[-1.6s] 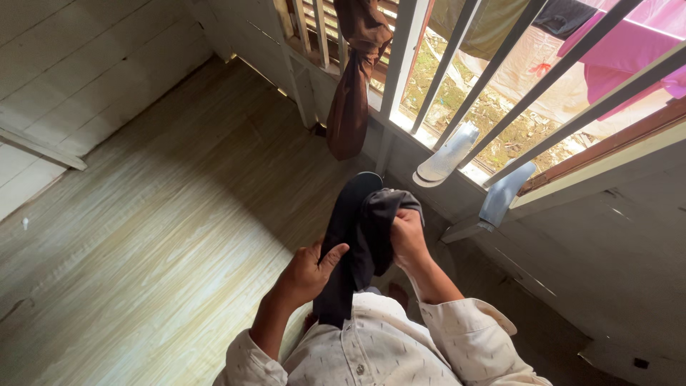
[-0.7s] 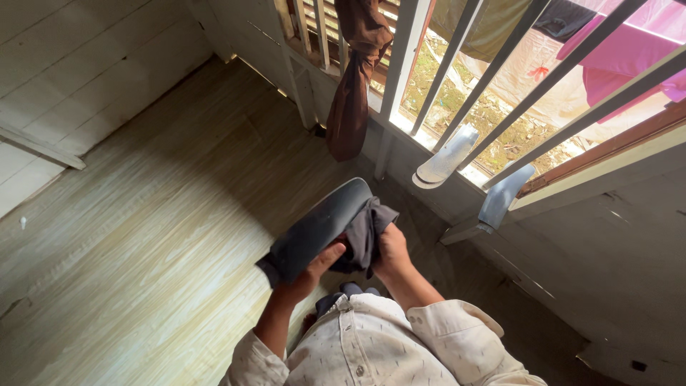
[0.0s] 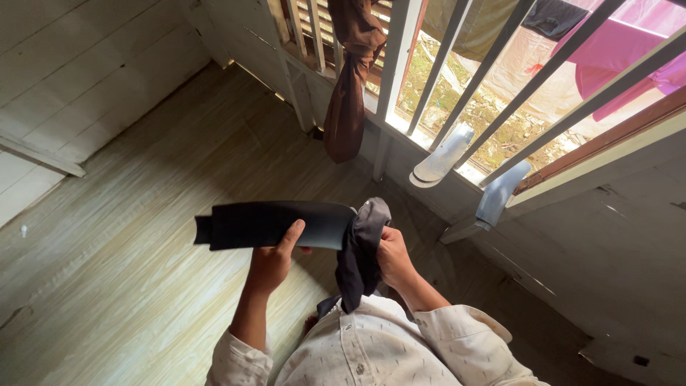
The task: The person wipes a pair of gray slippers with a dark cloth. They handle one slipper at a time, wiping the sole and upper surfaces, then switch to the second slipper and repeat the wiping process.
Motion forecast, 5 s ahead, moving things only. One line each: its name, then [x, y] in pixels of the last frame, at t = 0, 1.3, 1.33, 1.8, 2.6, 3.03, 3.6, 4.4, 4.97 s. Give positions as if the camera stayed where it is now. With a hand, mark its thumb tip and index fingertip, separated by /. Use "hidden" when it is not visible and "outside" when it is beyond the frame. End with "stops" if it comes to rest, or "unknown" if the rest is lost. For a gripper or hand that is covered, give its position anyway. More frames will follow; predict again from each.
dark gray curved slipper-like piece: [279, 224] [350, 254] [350, 254] [333, 268] [326, 244] [326, 254] [323, 255] [317, 258] [313, 254]
dark cloth: [361, 252] [382, 226] [383, 223] [383, 223] [373, 212] [358, 222] [351, 226] [357, 228] [360, 231]
left hand: [300, 221]/[308, 228] [347, 255]/[337, 241] [349, 255]/[339, 240] [339, 263]/[327, 247] [311, 228]/[338, 247] [316, 230]/[342, 252] [315, 232]/[324, 244] [304, 236]/[336, 259] [291, 234]/[332, 256]
right hand: [360, 234]/[356, 237] [380, 211]/[374, 215] [382, 207]/[376, 212] [380, 204]/[376, 209] [367, 229]/[357, 211] [352, 241]/[344, 232] [348, 247]/[343, 238] stops

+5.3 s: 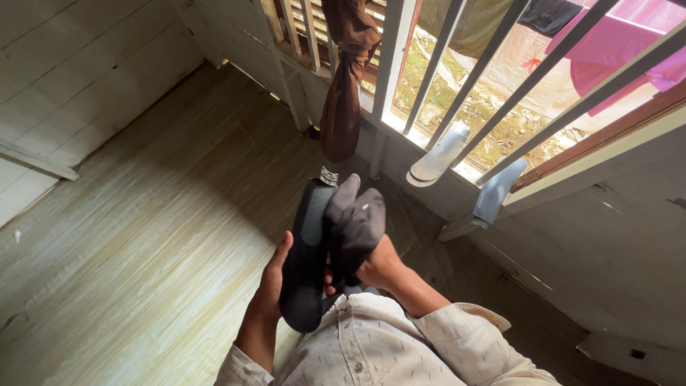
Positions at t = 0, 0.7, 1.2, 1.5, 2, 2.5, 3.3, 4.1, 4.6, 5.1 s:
dark gray curved slipper-like piece: [308, 252] [297, 237] [288, 232] [307, 218] [287, 229] [279, 233] [327, 245] [284, 222] [283, 211] [280, 219]
dark cloth: [355, 228] [333, 258] [321, 271] [326, 263] [320, 267] [322, 277] [353, 243] [338, 261] [353, 253] [340, 262]
left hand: [285, 232]/[328, 252] [272, 223]/[310, 223] [263, 220]/[300, 219] [287, 224]/[328, 227] [265, 223]/[305, 218] [246, 224]/[287, 221] [326, 255]/[333, 235] [266, 223]/[298, 213] [295, 215]/[261, 193] [257, 211]/[276, 196]
right hand: [343, 246]/[336, 241] [330, 279]/[323, 270] [325, 310]/[313, 287] [329, 277]/[325, 262] [322, 302]/[312, 282] [320, 317]/[310, 281] [347, 251]/[347, 240] [325, 264]/[320, 257] [342, 258]/[337, 247] [326, 287]/[320, 267]

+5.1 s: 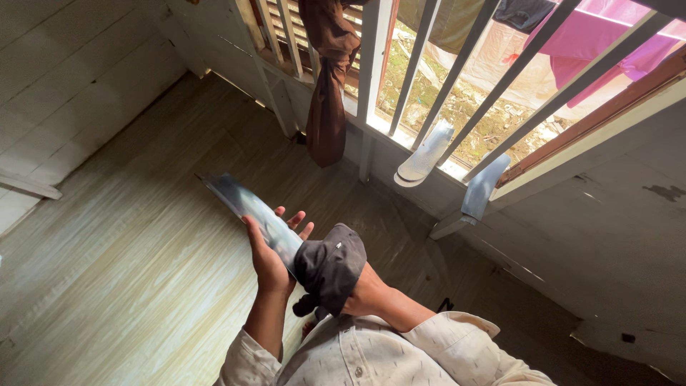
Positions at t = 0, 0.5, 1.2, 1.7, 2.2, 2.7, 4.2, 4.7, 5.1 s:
dark gray curved slipper-like piece: [268, 227] [305, 221] [334, 259] [327, 249] [272, 214] [242, 226] [308, 258] [297, 281] [283, 287]
dark cloth: [330, 268] [335, 261] [361, 222] [352, 223] [317, 256] [332, 265] [345, 254] [354, 253] [352, 260]
left hand: [244, 221]/[264, 204] [290, 228]/[332, 228] [321, 255]/[343, 251] [313, 244]/[338, 237] [252, 218]/[276, 206] [221, 224]/[247, 204] [308, 236]/[302, 231] [327, 259]/[312, 238] [319, 252]/[310, 259]
right hand: [317, 294]/[310, 274] [324, 271]/[318, 242] [339, 217]/[345, 199] [322, 239]/[348, 180] [306, 304]/[299, 272] [319, 271]/[317, 261] [333, 254]/[333, 252] [344, 247]/[345, 245] [341, 253]/[342, 249]

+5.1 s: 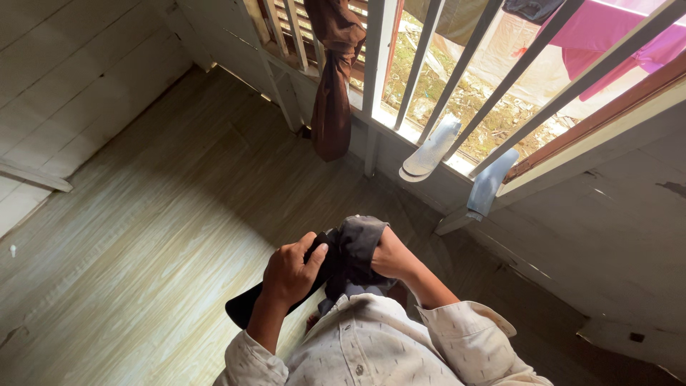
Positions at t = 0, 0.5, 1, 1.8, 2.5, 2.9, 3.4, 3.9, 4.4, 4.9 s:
dark gray curved slipper-like piece: [287, 279] [280, 279] [285, 268] [295, 271] [314, 267] [304, 269] [289, 262] [303, 270] [302, 259] [261, 234]
dark cloth: [356, 253] [356, 246] [364, 233] [359, 249] [365, 246] [361, 241] [359, 260] [363, 246] [333, 262] [320, 228]
left hand: [323, 245]/[314, 252] [329, 247]/[319, 249] [327, 240]/[325, 233] [331, 243]/[326, 238] [342, 271]/[323, 227] [291, 231]/[308, 209] [267, 230]/[285, 207] [315, 247]/[307, 226] [315, 254]/[315, 219] [273, 219]/[260, 188]
right hand: [345, 246]/[347, 242] [345, 244]/[345, 241] [353, 239]/[346, 235] [356, 233]/[352, 223] [359, 231]/[355, 223] [378, 223]/[358, 227] [390, 200]/[345, 213] [334, 266]/[316, 259] [340, 258]/[325, 226] [347, 225]/[348, 223]

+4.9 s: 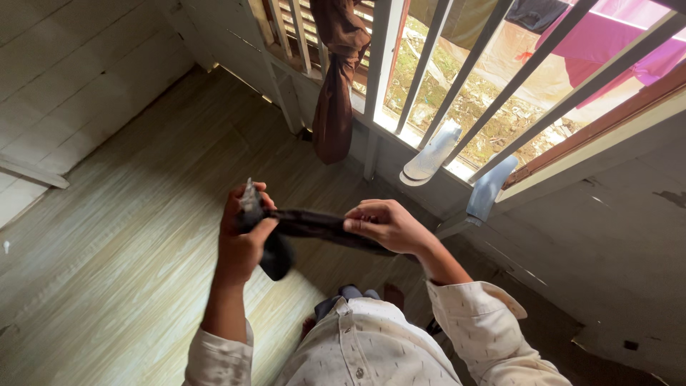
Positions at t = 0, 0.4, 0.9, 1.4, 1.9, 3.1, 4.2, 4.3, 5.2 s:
dark gray curved slipper-like piece: [264, 234] [302, 263] [309, 266] [300, 250] [294, 263] [315, 248] [259, 226] [260, 226] [287, 216]
dark cloth: [322, 228] [343, 227] [337, 244] [336, 207] [340, 218] [325, 232] [309, 262] [311, 264] [305, 267]
left hand: [276, 219]/[263, 188] [324, 226]/[316, 214] [323, 228]/[312, 212] [284, 217]/[271, 204] [272, 229]/[262, 218] [284, 217]/[314, 201] [200, 210]/[209, 161] [203, 205]/[214, 163] [280, 216]/[289, 189]
right hand: [349, 226]/[349, 225] [351, 212]/[339, 218] [347, 218]/[338, 221] [384, 204]/[376, 205] [400, 194]/[381, 196] [320, 251]/[308, 219] [315, 251]/[309, 233] [318, 246]/[311, 235] [312, 271]/[297, 266]

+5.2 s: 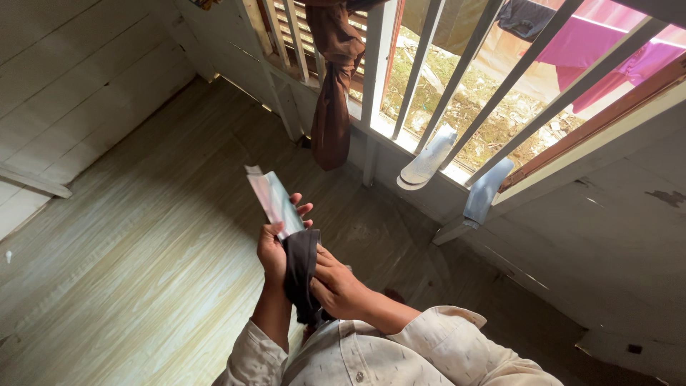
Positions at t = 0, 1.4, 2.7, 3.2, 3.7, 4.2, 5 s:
dark gray curved slipper-like piece: [285, 223] [331, 253] [261, 279] [196, 305] [130, 312] outside outside
dark cloth: [303, 273] [348, 242] [326, 259] [269, 263] [178, 338] [151, 336] [177, 336]
left hand: [279, 223]/[287, 196] [324, 241]/[322, 215] [239, 304]/[236, 294] [185, 347]/[197, 346] [136, 358]/[144, 340] outside outside
right hand: [311, 278]/[295, 273] [341, 208]/[335, 199] [324, 240]/[315, 235] [292, 215]/[281, 216] [182, 318]/[172, 319] [151, 320]/[133, 319] [136, 325]/[146, 331]

